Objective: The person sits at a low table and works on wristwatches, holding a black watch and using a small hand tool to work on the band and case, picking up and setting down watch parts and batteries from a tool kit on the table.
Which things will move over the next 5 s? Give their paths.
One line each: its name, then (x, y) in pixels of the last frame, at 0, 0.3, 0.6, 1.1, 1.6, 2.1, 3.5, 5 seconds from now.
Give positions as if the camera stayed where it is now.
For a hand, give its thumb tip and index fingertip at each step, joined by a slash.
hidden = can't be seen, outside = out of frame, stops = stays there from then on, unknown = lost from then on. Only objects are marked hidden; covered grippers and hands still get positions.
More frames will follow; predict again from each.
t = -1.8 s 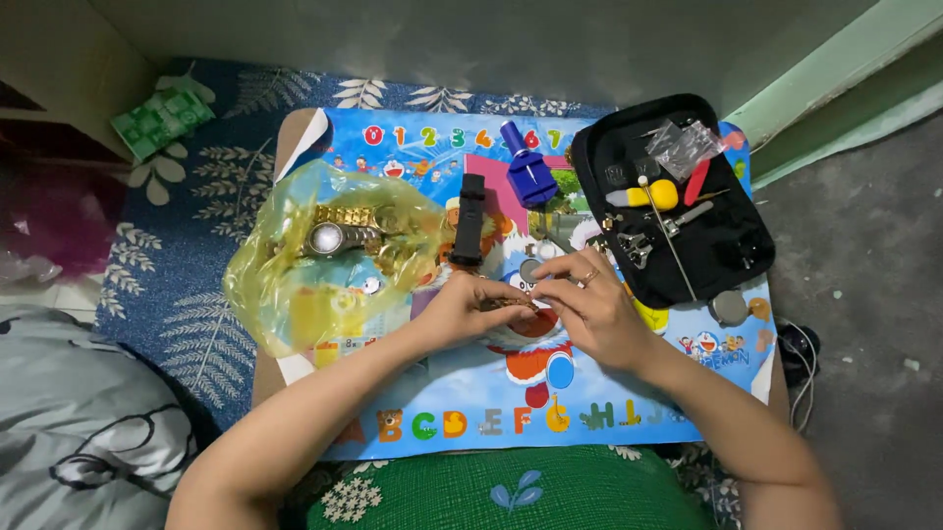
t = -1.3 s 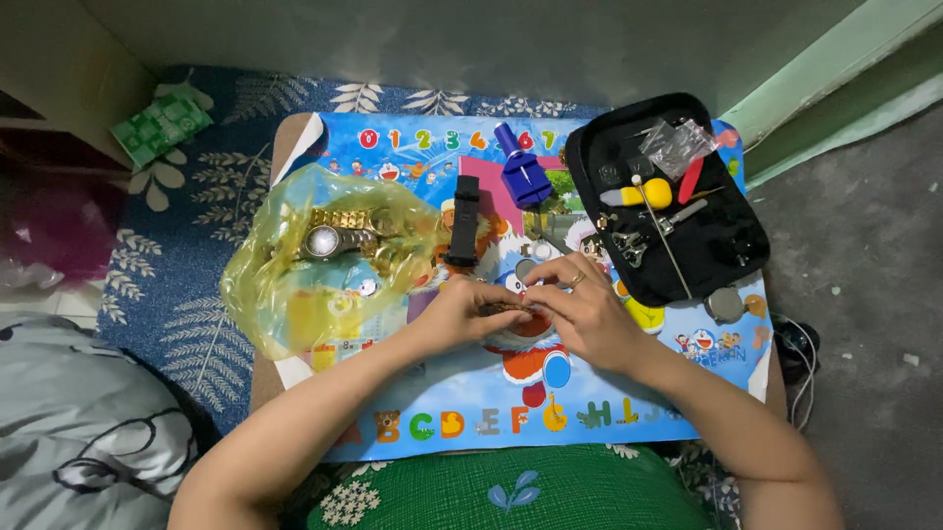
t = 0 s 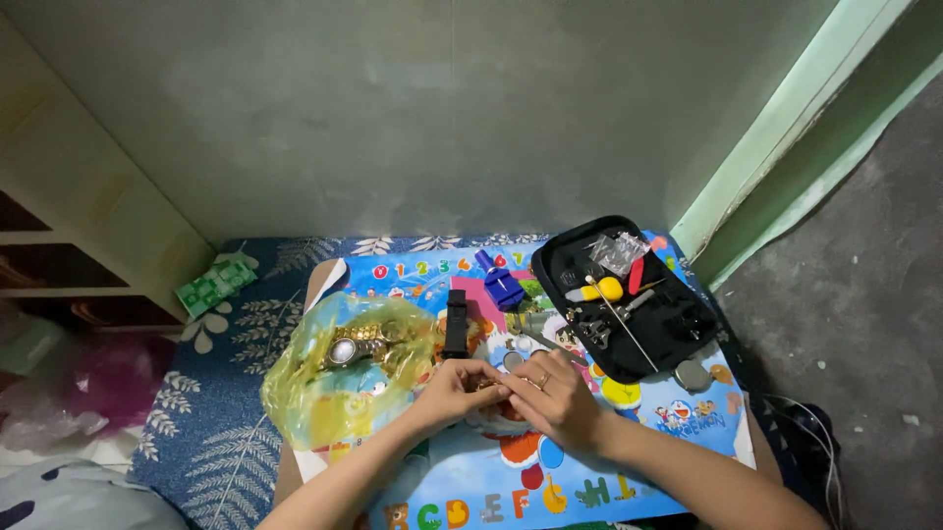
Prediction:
right hand: (511, 394)/(500, 377) (512, 391)/(501, 377) (510, 391)/(503, 380) (508, 396)/(501, 381) (506, 396)/(500, 384) (510, 403)/(506, 388) (508, 344)/(508, 342) (519, 384)/(517, 382)

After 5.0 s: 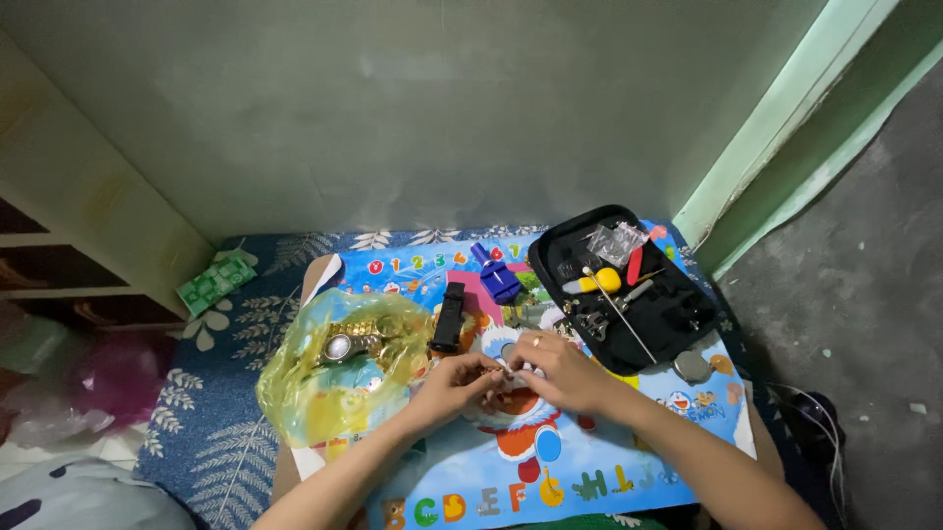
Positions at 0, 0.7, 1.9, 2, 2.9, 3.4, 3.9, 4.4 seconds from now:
left hand: (500, 374)/(507, 375) (496, 374)/(502, 375) (507, 376)/(512, 370) (505, 376)/(511, 370) (501, 386)/(505, 384) (505, 389)/(505, 390) stops
right hand: (519, 374)/(518, 372) (511, 409)/(510, 399) (509, 371)/(503, 375) (509, 371)/(506, 376) (509, 384)/(502, 378) (511, 383)/(495, 371) stops

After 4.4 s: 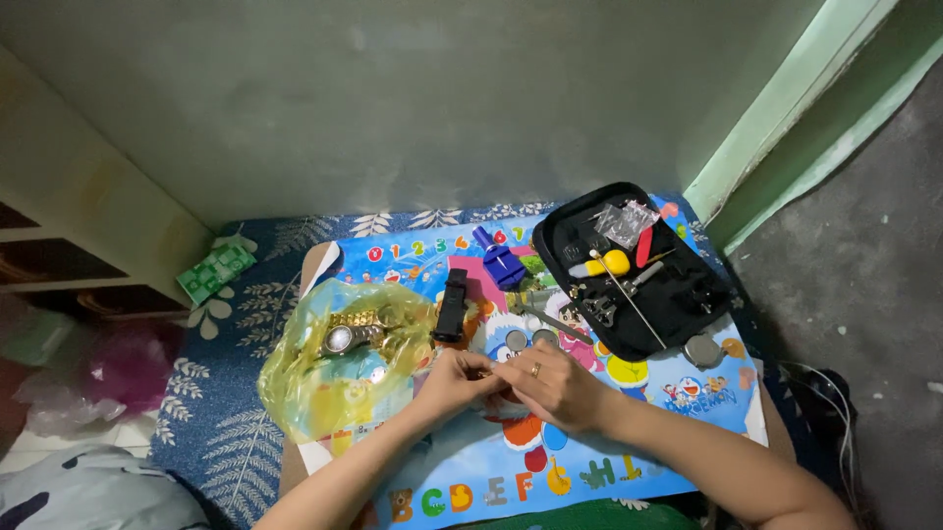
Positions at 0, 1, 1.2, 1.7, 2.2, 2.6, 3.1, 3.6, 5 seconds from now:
right hand: (508, 377)/(491, 368) (551, 339)/(547, 341) (548, 342)/(548, 339) (518, 385)/(530, 378) (521, 412)/(520, 405) (518, 380)/(514, 377) (510, 374)/(499, 371) (503, 371)/(500, 368) (555, 328)/(553, 328)

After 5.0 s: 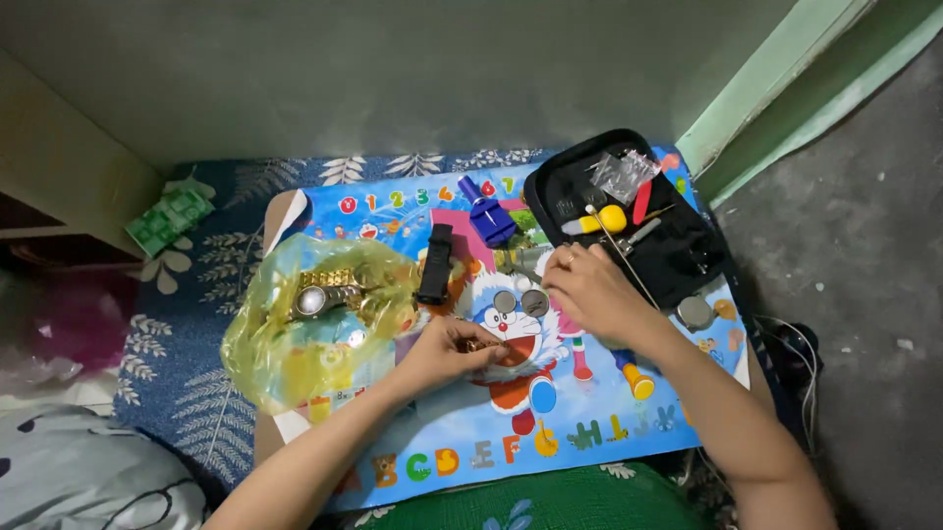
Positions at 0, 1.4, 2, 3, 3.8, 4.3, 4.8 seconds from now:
right hand: (550, 290)/(549, 290) (534, 300)/(535, 305) (554, 292)/(541, 287) (536, 300)/(538, 301) (531, 300)/(531, 298) (510, 338)/(506, 325) (513, 344)/(513, 337)

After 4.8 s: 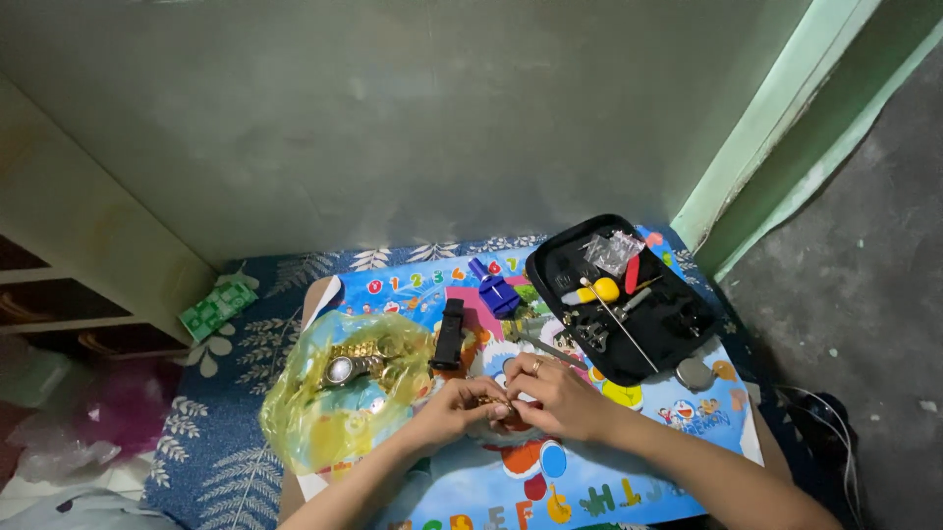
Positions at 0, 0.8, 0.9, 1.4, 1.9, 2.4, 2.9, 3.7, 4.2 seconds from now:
small metal-band wristwatch: (489, 403) (482, 406) (482, 398) (458, 378) (473, 388) stops
left hand: (504, 410)/(510, 407) (504, 412)/(504, 416) (506, 416)/(506, 413) (477, 374)/(484, 367) (493, 389)/(502, 385) stops
right hand: (516, 403)/(515, 396) (515, 400)/(513, 398) (511, 396)/(516, 392) (532, 397)/(525, 394) (539, 402)/(516, 380) (524, 377)/(509, 378) (517, 371)/(511, 376) (510, 381)/(500, 376) (510, 387)/(499, 382)

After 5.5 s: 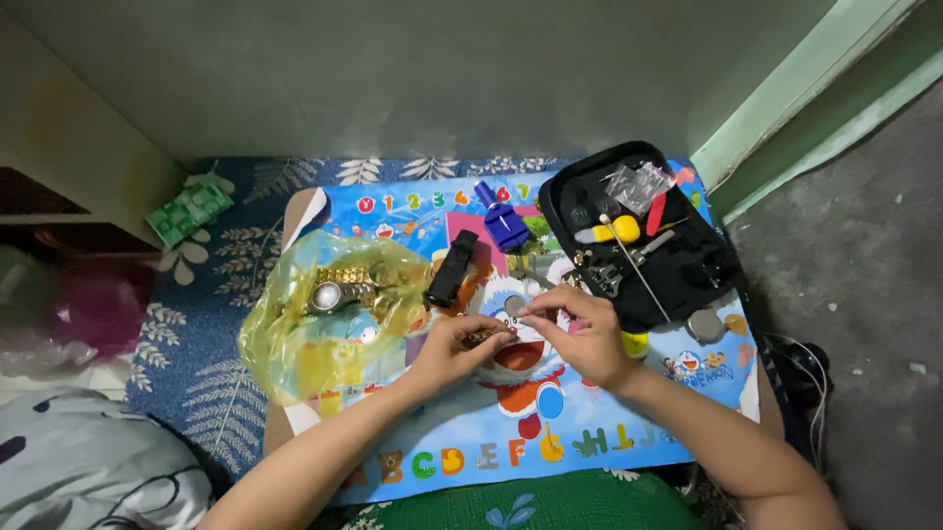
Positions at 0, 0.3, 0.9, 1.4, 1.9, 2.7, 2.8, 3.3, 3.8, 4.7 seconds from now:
tiny silvery watch part: (523, 317) (520, 317) (518, 329) (519, 330) (518, 331) (511, 335) (511, 332) (510, 332) hidden hidden
right hand: (525, 317)/(524, 313) (524, 320)/(522, 317) (517, 328)/(512, 329) (517, 327)/(512, 333) (517, 325)/(509, 333) (509, 330)/(504, 334) (510, 329)/(505, 333) (516, 333)/(507, 331) (508, 344)/(498, 328) (510, 343)/(497, 328)

